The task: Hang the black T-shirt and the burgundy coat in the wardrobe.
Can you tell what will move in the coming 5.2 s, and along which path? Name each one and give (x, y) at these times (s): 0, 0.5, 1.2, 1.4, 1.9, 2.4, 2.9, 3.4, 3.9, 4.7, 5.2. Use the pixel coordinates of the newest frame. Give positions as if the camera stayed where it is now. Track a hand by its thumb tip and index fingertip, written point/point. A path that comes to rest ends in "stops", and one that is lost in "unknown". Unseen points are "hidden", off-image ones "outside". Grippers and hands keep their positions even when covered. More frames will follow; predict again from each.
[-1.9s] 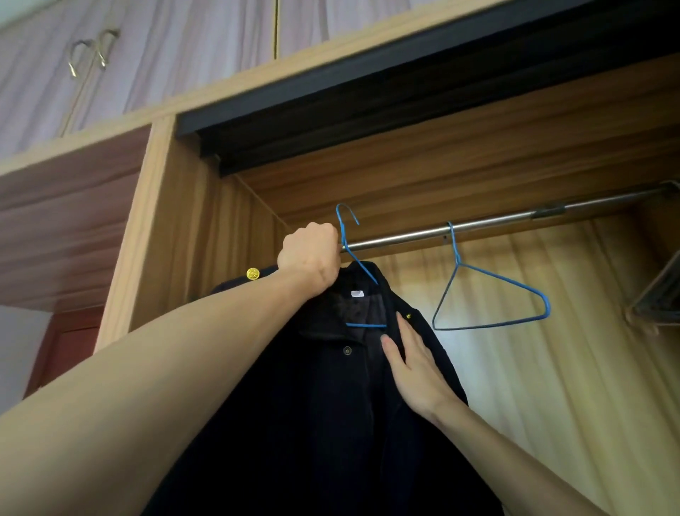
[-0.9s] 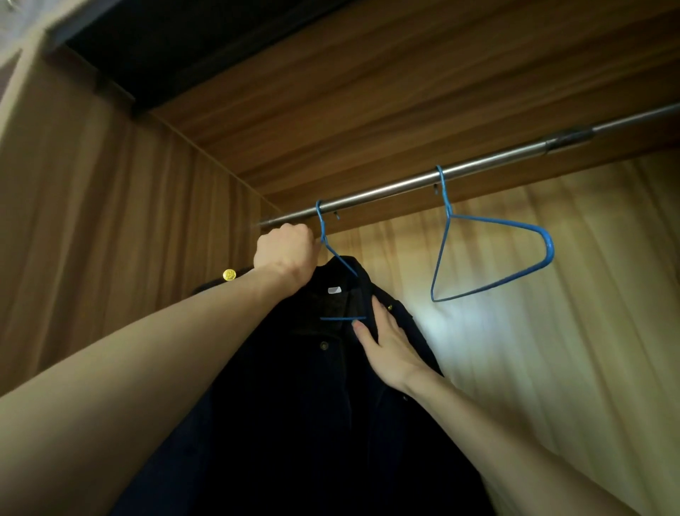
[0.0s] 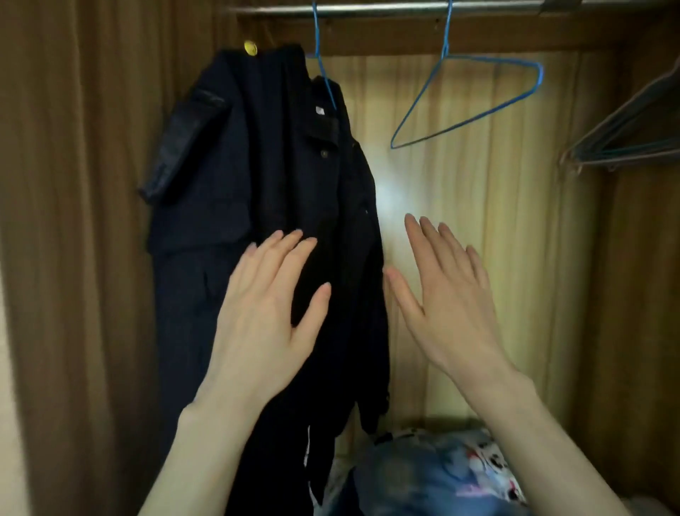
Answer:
left hand: (321, 284)/(308, 241) outside/(377, 452) unknown
right hand: (393, 267)/(415, 217) outside unknown

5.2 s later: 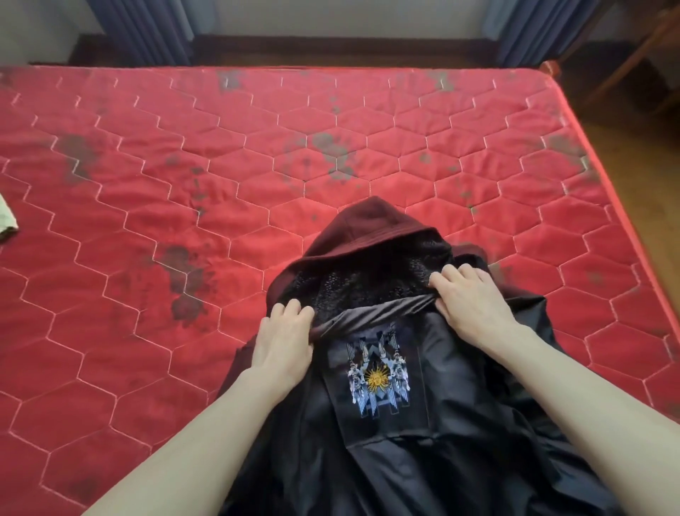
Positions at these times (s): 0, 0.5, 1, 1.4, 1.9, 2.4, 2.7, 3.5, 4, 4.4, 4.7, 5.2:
burgundy coat with black lining: (393, 399) outside hidden hidden hidden hidden hidden hidden hidden hidden hidden hidden
left hand: (306, 338)/(308, 324) (330, 458)/(258, 389) unknown
right hand: (436, 296)/(436, 287) (508, 366)/(570, 333) unknown

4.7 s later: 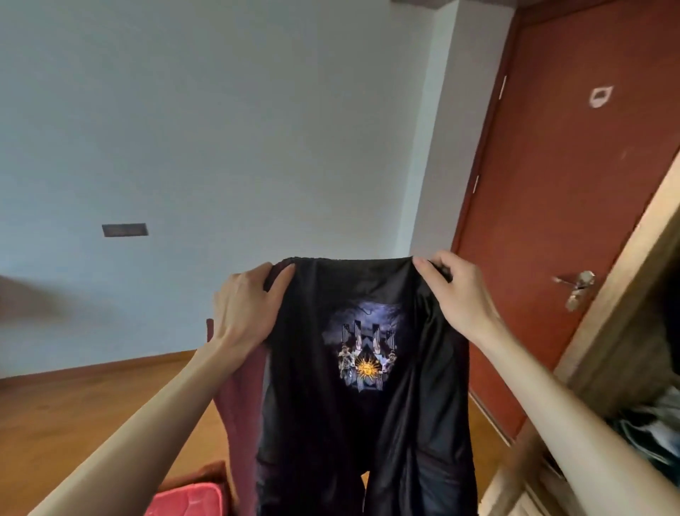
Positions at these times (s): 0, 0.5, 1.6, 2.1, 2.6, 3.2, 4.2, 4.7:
burgundy coat with black lining: (356, 394) (421, 355) outside outside outside outside outside outside
left hand: (287, 264)/(261, 297) (399, 238)/(370, 255) outside outside outside outside outside outside
right hand: (418, 260)/(435, 285) (543, 254)/(564, 284) outside outside outside outside unknown

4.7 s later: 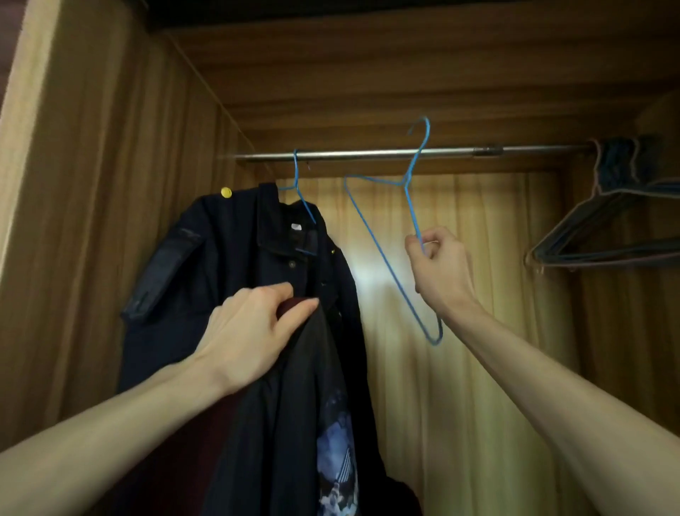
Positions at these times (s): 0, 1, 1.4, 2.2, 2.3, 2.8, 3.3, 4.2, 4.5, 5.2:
blue wire hanger: (402, 229) outside hidden hidden hidden hidden outside outside hidden hidden
burgundy coat with black lining: (282, 436) outside hidden hidden hidden hidden hidden hidden hidden hidden
left hand: (313, 295)/(274, 319) (226, 462)/(145, 500) outside unknown
right hand: (411, 236)/(413, 247) outside unknown

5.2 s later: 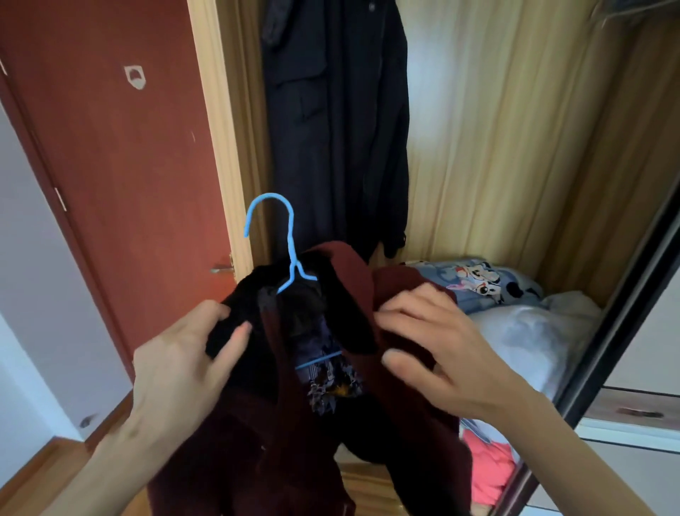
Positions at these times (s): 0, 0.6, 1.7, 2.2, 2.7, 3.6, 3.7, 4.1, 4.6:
blue wire hanger: (303, 314) (339, 334) (399, 322) (415, 315) (412, 313) (595, 131) (590, 105) (546, 7) outside
burgundy coat with black lining: (319, 404) (339, 435) (382, 418) (378, 425) (372, 423) (511, 271) (514, 248) (515, 155) (524, 60)
left hand: (243, 319)/(229, 330) (284, 316)/(268, 308) (364, 301)/(351, 286) (367, 287)/(351, 278) (371, 283)/(365, 267) (539, 113)/(481, 125) (534, 90)/(479, 117) (514, 10)/(480, 34) outside
right hand: (376, 342)/(370, 322) (411, 338)/(409, 328) (473, 329)/(474, 314) (428, 319)/(429, 276) (446, 291)/(462, 302) (662, 130)/outside (657, 96)/outside outside outside

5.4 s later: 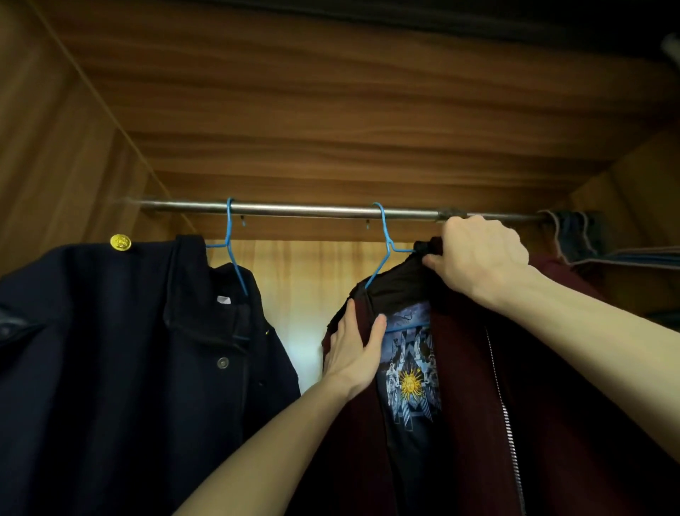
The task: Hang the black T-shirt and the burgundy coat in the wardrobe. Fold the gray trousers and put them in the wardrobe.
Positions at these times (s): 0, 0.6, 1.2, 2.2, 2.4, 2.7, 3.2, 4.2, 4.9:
blue wire hanger: (393, 279) (381, 268) (394, 280) (394, 280) hidden hidden hidden hidden hidden
burgundy coat with black lining: (446, 399) (460, 413) outside outside outside outside hidden hidden hidden
left hand: (383, 315)/(351, 295) (389, 322)/(363, 307) (336, 450)/(318, 397) unknown
right hand: (426, 252)/(451, 241) (396, 263)/(424, 252) (472, 460)/(475, 363) unknown

